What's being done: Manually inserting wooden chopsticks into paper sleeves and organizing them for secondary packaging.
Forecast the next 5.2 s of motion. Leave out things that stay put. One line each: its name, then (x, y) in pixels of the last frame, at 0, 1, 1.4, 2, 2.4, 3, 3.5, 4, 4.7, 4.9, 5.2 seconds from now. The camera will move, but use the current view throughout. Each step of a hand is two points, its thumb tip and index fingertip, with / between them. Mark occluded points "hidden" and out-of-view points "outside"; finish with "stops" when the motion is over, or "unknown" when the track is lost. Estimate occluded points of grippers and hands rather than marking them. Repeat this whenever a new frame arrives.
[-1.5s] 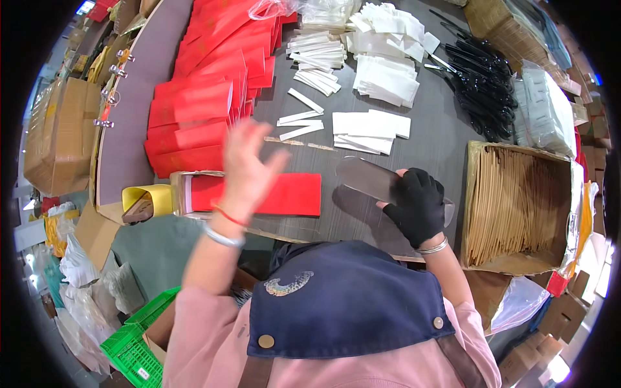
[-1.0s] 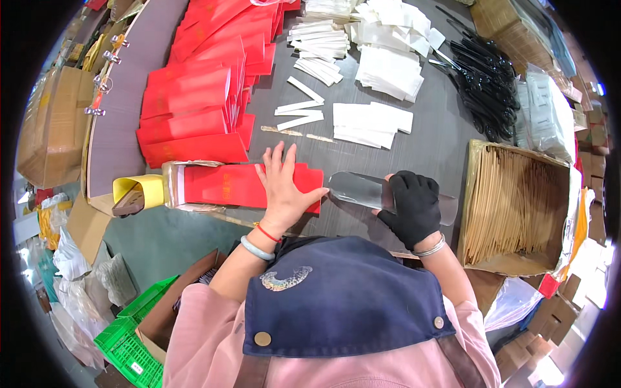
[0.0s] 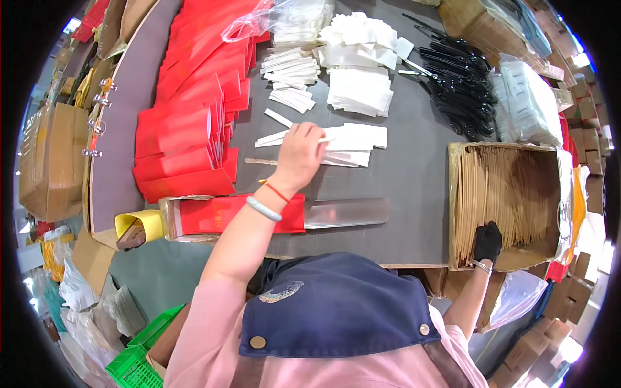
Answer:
curved metal guide scoop: (340, 213) (340, 213) (340, 213) (340, 213) (343, 203) (364, 203) (336, 212) (353, 212) (328, 210) stops
red paper sleeve: (237, 213) (248, 212) (241, 213) (255, 211) (238, 201) (184, 184) stops
red paper sleeve: hidden hidden hidden hidden (208, 229) (208, 229) (229, 217) stops
pair of wooden chopsticks: hidden (390, 187) (360, 210) hidden hidden hidden hidden hidden hidden hidden hidden
folded white napkin: (335, 139) (341, 210) (340, 213) hidden hidden hidden hidden hidden hidden hidden hidden
slim white toothpick packet: (325, 140) (338, 217) (333, 220) hidden hidden hidden hidden hidden hidden hidden hidden
slim white toothpick packet: hidden hidden hidden hidden hidden (279, 135) (279, 135) (279, 135) (281, 131) (307, 132) (326, 138)
left hand: (326, 144)/(322, 137) (323, 219)/(327, 206) (303, 230)/(304, 198) (318, 223)/(327, 191) (294, 211)/(304, 204) (294, 212)/(265, 178) (296, 213)/(262, 177) (294, 213)/(261, 177) (275, 136)/(272, 135) (296, 136)/(292, 133) (320, 145)/(315, 129)
right hand: (479, 223)/(484, 223) (422, 206)/(418, 193) (392, 215)/(388, 203) (320, 226)/(324, 202) (355, 219)/(358, 188) (363, 220)/(372, 190) (332, 230)/(337, 198) (346, 229)/(350, 197) (481, 210)/(490, 208) (480, 223)/(486, 221) (482, 224)/(489, 223)

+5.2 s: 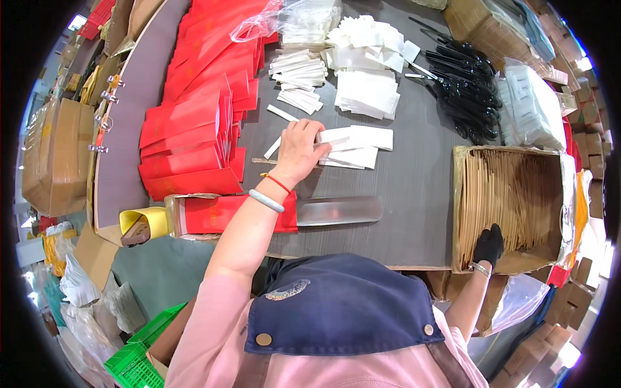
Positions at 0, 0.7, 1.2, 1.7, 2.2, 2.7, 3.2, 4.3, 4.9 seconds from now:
curved metal guide scoop: (334, 211) (334, 211) (334, 211) (340, 212) (367, 197) (368, 205) (367, 209) (328, 215) (333, 215)
red paper sleeve: (235, 213) (244, 212) (247, 214) (249, 215) (193, 177) (193, 177) (193, 177) (173, 183) hidden
pair of wooden chopsticks: hidden (390, 182) (341, 209) hidden hidden hidden hidden hidden hidden
folded white napkin: (340, 140) (334, 211) (322, 212) hidden hidden hidden hidden hidden hidden
slim white toothpick packet: (332, 140) (331, 207) hidden hidden hidden hidden hidden hidden hidden
pile of filled red sleeves: (189, 134) (189, 134) (189, 134) (189, 134) (189, 134) (189, 134) (189, 134) (185, 139) (196, 83)
left hand: (326, 146)/(321, 130) (322, 213)/(321, 200) (313, 230)/(314, 194) (311, 225)/(320, 217) (307, 207)/(281, 173) (308, 209)/(284, 174) (308, 213)/(281, 178) (231, 172)/(219, 143) (234, 113)/(205, 68)
right hand: (486, 227)/(492, 227) (405, 204)/(402, 197) (374, 206)/(369, 199) (346, 229)/(347, 195) (374, 217)/(385, 187) (372, 223)/(380, 192) (373, 228)/(378, 197) (363, 205)/(373, 177) (395, 206)/(408, 184)

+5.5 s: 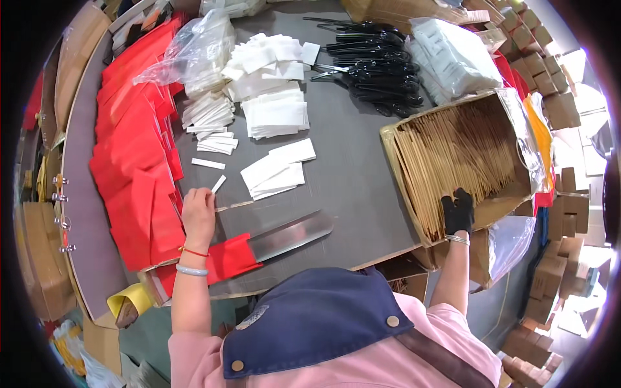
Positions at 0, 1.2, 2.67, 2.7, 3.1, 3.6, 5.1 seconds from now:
curved metal guide scoop: (285, 239) (285, 239) (319, 221) (319, 221) (292, 239) (286, 233) (286, 233)
red paper sleeve: (215, 262) (212, 264) (155, 240) (155, 240) (155, 240) hidden hidden
folded white napkin: (264, 172) (292, 238) hidden hidden hidden hidden hidden
slim white toothpick packet: (217, 185) (292, 235) hidden hidden hidden hidden hidden
slim white toothpick packet: (208, 163) (208, 163) (208, 163) (208, 163) (208, 163) (215, 170) (261, 194)
left hand: (213, 197)/(209, 195) (274, 247)/(272, 234) (262, 243)/(226, 218) (269, 245)/(230, 221) (265, 245)/(225, 221) (206, 175)/(204, 172) (253, 197)/(250, 192)
right hand: (447, 194)/(455, 191) (353, 205)/(350, 198) (325, 236)/(323, 204) (326, 238)/(323, 205) (297, 255)/(294, 223) (394, 194)/(404, 180) (484, 185)/(493, 177)

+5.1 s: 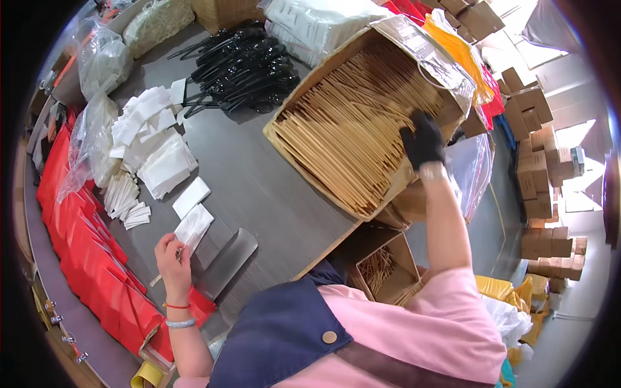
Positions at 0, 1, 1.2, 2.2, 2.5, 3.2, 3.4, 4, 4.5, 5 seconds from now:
curved metal guide scoop: (225, 269) (225, 269) (225, 269) (225, 269) (225, 269) (225, 269) (225, 269) (225, 269) (225, 269) (216, 237)
red paper sleeve: (195, 310) (195, 310) (195, 310) (195, 310) (195, 310) (195, 310) (195, 310) (170, 329) (178, 320) (130, 313)
pair of wooden chopsticks: hidden hidden hidden hidden (328, 131) (239, 193) (228, 206) (241, 253) hidden hidden
folded white napkin: (194, 226) (193, 228) (192, 230) (196, 228) (197, 231) (197, 226) (194, 233) (231, 261) (226, 266) hidden
slim white toothpick packet: (185, 245) (188, 251) hidden hidden hidden hidden hidden (229, 273) hidden hidden
left hand: (184, 249)/(179, 246) (189, 257)/(184, 255) (188, 261)/(183, 259) (191, 255)/(184, 247) (189, 252)/(181, 246) (186, 244)/(178, 232) (185, 246)/(179, 242) (221, 294)/(199, 279) (237, 284)/(212, 260) (162, 289)/(158, 281)
right hand: (403, 125)/(409, 112) (343, 116)/(360, 98) (320, 134)/(343, 111) (364, 162)/(369, 153) (352, 173)/(355, 166) (273, 211)/(268, 202) (266, 216)/(262, 209) (269, 231)/(256, 226) (231, 268)/(224, 254) (241, 244)/(215, 218)

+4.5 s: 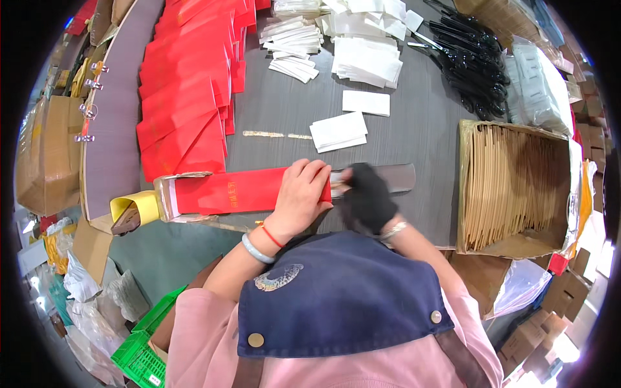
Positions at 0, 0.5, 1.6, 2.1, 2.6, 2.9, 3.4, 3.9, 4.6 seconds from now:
curved metal guide scoop: (383, 178) (375, 158) (358, 188) (312, 185) (349, 187) stops
red paper sleeve: (252, 190) (209, 141) (178, 130) (178, 130) (178, 130) hidden hidden hidden hidden
red paper sleeve: hidden (261, 193) hidden (234, 187) (239, 191) stops
wooden chopsticks: hidden hidden hidden hidden hidden hidden (510, 212) (507, 211) (428, 309)
bunch of white toothpick packets: (294, 67) (294, 67) (294, 67) (294, 67) (289, 82) (291, 103) stops
left hand: (325, 205)/(331, 168) (267, 150)/(274, 139) unknown
right hand: (338, 189)/(343, 173) (381, 182)/(392, 145) (359, 207)/(364, 172) (308, 205)/(310, 170) (393, 191)/(406, 167) (457, 202)/(469, 191) (499, 236)/(501, 232) (498, 232)/(499, 232) (415, 337)/(414, 336)

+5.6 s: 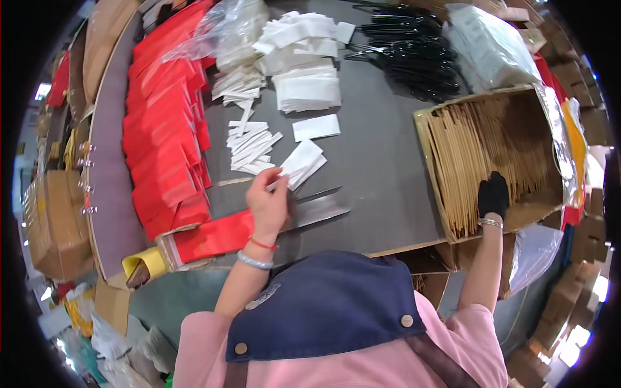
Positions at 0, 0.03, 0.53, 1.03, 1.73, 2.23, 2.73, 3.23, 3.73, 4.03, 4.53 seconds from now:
curved metal guide scoop: (312, 210) (312, 210) (312, 210) (312, 210) (312, 210) (309, 200) (327, 201) (289, 218) (304, 214) stops
red paper sleeve: (229, 234) (229, 234) (229, 234) (229, 234) (226, 238) (199, 227) (158, 189) stops
red paper sleeve: hidden hidden hidden hidden hidden (180, 258) (218, 238) stops
pair of wooden chopsticks: hidden hidden (412, 162) (342, 170) (313, 204) hidden hidden hidden hidden hidden hidden
pair of wooden chopsticks: hidden hidden hidden hidden hidden hidden hidden hidden hidden (495, 145) (334, 208)
folded white napkin: (300, 162) (300, 162) (298, 159) (304, 207) (292, 215) hidden hidden hidden hidden hidden hidden
folded white napkin: hidden hidden hidden hidden (298, 162) (298, 162) (298, 162) (298, 162) (298, 162) (301, 164) (306, 213)
slim white toothpick packet: (283, 178) (288, 176) (288, 165) (298, 208) hidden hidden hidden hidden hidden hidden hidden
slim white toothpick packet: hidden hidden hidden hidden hidden hidden hidden hidden (288, 164) (294, 165) (294, 216)
left hand: (285, 177)/(278, 170) (288, 175)/(282, 168) (287, 173)/(277, 161) (291, 214)/(288, 203) (290, 236)/(278, 203) (258, 219)/(261, 215) (275, 221)/(233, 198) (266, 194)/(246, 171) (285, 171)/(278, 166) (289, 174)/(280, 165) (277, 236)/(266, 206)
right hand: (485, 180)/(489, 175) (485, 179)/(489, 176) (410, 190)/(405, 188) (383, 187)/(379, 178) (347, 196)/(346, 186) (328, 215)/(324, 181) (334, 217)/(328, 186) (300, 226)/(290, 193) (485, 175)/(493, 171) (493, 173)/(500, 172) (354, 207)/(342, 197)

